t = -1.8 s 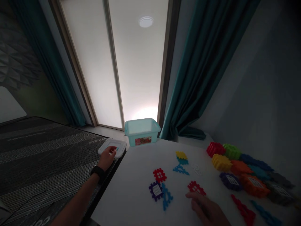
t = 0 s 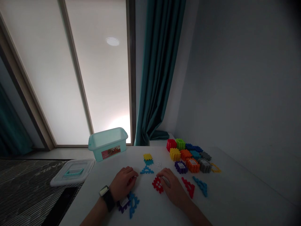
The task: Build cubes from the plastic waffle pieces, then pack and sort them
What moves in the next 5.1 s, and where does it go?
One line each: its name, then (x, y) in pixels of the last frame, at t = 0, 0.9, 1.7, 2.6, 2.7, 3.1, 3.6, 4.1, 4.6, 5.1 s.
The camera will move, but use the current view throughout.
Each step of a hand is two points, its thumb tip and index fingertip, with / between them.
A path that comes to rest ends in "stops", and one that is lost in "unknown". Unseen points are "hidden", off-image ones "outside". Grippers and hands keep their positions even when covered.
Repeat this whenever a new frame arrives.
red square waffle piece with window: hidden (131, 183) (138, 179) (144, 176) (144, 177) (147, 176) (145, 172) (146, 172) (145, 171) (147, 173)
left hand: (135, 178)/(138, 180) (132, 180)/(133, 178) (138, 188)/(141, 173) (140, 182)/(138, 179) (140, 184)/(139, 180) (142, 186)/(144, 170) (140, 179)/(141, 167) (141, 179)/(142, 166) (140, 179)/(143, 165) (141, 174)/(144, 171)
right hand: (162, 179)/(158, 180) (160, 181)/(156, 181) (159, 183)/(155, 182) (150, 187)/(144, 168) (150, 186)/(144, 170) (152, 185)/(146, 170) (152, 179)/(148, 167) (151, 178)/(149, 169) (152, 178)/(148, 172) (153, 174)/(151, 175)

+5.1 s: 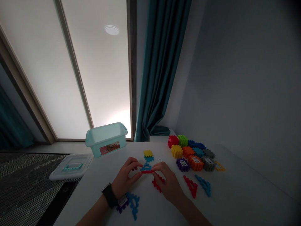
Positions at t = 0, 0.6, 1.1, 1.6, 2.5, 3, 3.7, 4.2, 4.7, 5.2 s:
red square waffle piece with window: (147, 171) (147, 177) (148, 177) (147, 176) (146, 168) (147, 170) (149, 169) (160, 151) (168, 138) (173, 137)
left hand: (141, 173)/(143, 169) (143, 173)/(142, 179) (143, 174)/(141, 180) (142, 173)/(142, 177) (143, 176)/(142, 163) (143, 177)/(142, 163) (144, 177)/(146, 164) (158, 157)/(157, 150) (170, 141)/(168, 137) (173, 139)/(171, 136)
right hand: (154, 173)/(151, 174) (151, 170)/(149, 173) (152, 170)/(149, 173) (152, 171)/(150, 174) (152, 178)/(148, 169) (151, 176)/(149, 169) (155, 175)/(150, 167) (181, 165)/(175, 159) (194, 162)/(189, 157) (194, 162)/(188, 157)

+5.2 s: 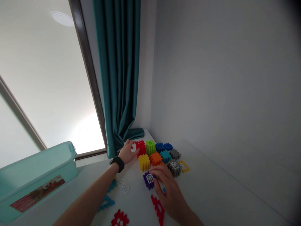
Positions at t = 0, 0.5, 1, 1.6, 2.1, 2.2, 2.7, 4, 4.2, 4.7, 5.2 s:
purple square waffle piece with window: outside outside outside outside outside outside outside (89, 220) (88, 219) outside (98, 222)
left hand: (139, 149)/(137, 145) (139, 150)/(137, 145) (134, 154)/(134, 148) (100, 200)/(104, 195) outside/(78, 225) outside (55, 225)/(62, 220) outside/(84, 221) outside/(82, 220) outside outside/(88, 218)
right hand: (156, 180)/(149, 175) (156, 181)/(149, 176) (154, 180)/(148, 175) (133, 196)/(126, 193) (109, 222)/(99, 220) (107, 225)/(96, 222) outside outside/(88, 225) outside/(92, 214) outside/(94, 214) outside/(96, 217)

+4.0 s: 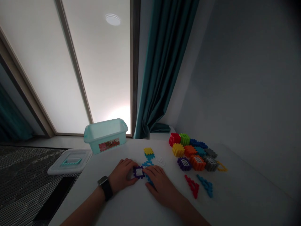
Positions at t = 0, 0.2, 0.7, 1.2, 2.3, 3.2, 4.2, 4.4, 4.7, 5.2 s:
purple square waffle piece with window: (139, 171) (139, 170) (145, 176) (145, 175) (142, 180) (143, 172) (143, 172) (143, 171) (146, 175) (146, 177)
left hand: (135, 179)/(138, 169) (136, 177)/(138, 168) (140, 183)/(144, 173) (138, 182)/(141, 168) (137, 174)/(142, 173) (138, 180)/(141, 168) (137, 179)/(140, 166) (137, 179)/(140, 167) (139, 178)/(143, 173) (141, 185)/(144, 169)
right hand: (148, 185)/(141, 173) (149, 182)/(144, 167) (150, 185)/(145, 168) (150, 185)/(147, 170) (151, 186)/(141, 173) (151, 181)/(145, 168) (151, 177)/(147, 169) (151, 177)/(146, 175) (151, 175)/(148, 175) (150, 169)/(149, 173)

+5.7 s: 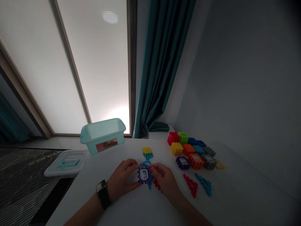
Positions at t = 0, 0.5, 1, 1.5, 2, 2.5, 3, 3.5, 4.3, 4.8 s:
purple square waffle piece with window: (144, 175) (142, 170) (145, 173) (144, 173) (145, 169) (167, 166) (182, 160) stops
left hand: (137, 183)/(141, 168) (136, 177)/(140, 164) (138, 181)/(140, 165) (138, 180)/(140, 167) (139, 178)/(141, 165) (161, 174)/(162, 162) (175, 165)/(177, 157) (177, 164)/(179, 157) stops
right hand: (151, 167)/(147, 169) (150, 176)/(145, 170) (149, 170)/(147, 169) (148, 171)/(146, 166) (153, 175)/(148, 167) (175, 171)/(170, 163) (197, 165)/(191, 158) (206, 163)/(200, 157) (196, 168)/(188, 163) (196, 169)/(189, 165)

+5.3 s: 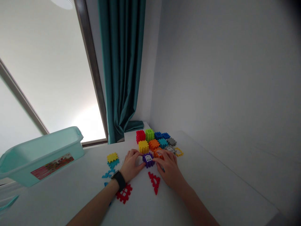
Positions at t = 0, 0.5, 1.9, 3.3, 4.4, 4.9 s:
yellow square waffle piece: (112, 157) (112, 157) (111, 158) (104, 184) (101, 184) (101, 184)
left hand: (143, 164)/(144, 157) (135, 165)/(138, 158) (87, 185)/(92, 179) (97, 198)/(100, 181) (94, 196)/(95, 179) (95, 196)/(96, 179)
right hand: (158, 163)/(152, 161) (156, 164)/(150, 161) (113, 163)/(113, 159) (110, 192)/(103, 182) (109, 191)/(104, 190) (109, 190)/(105, 190)

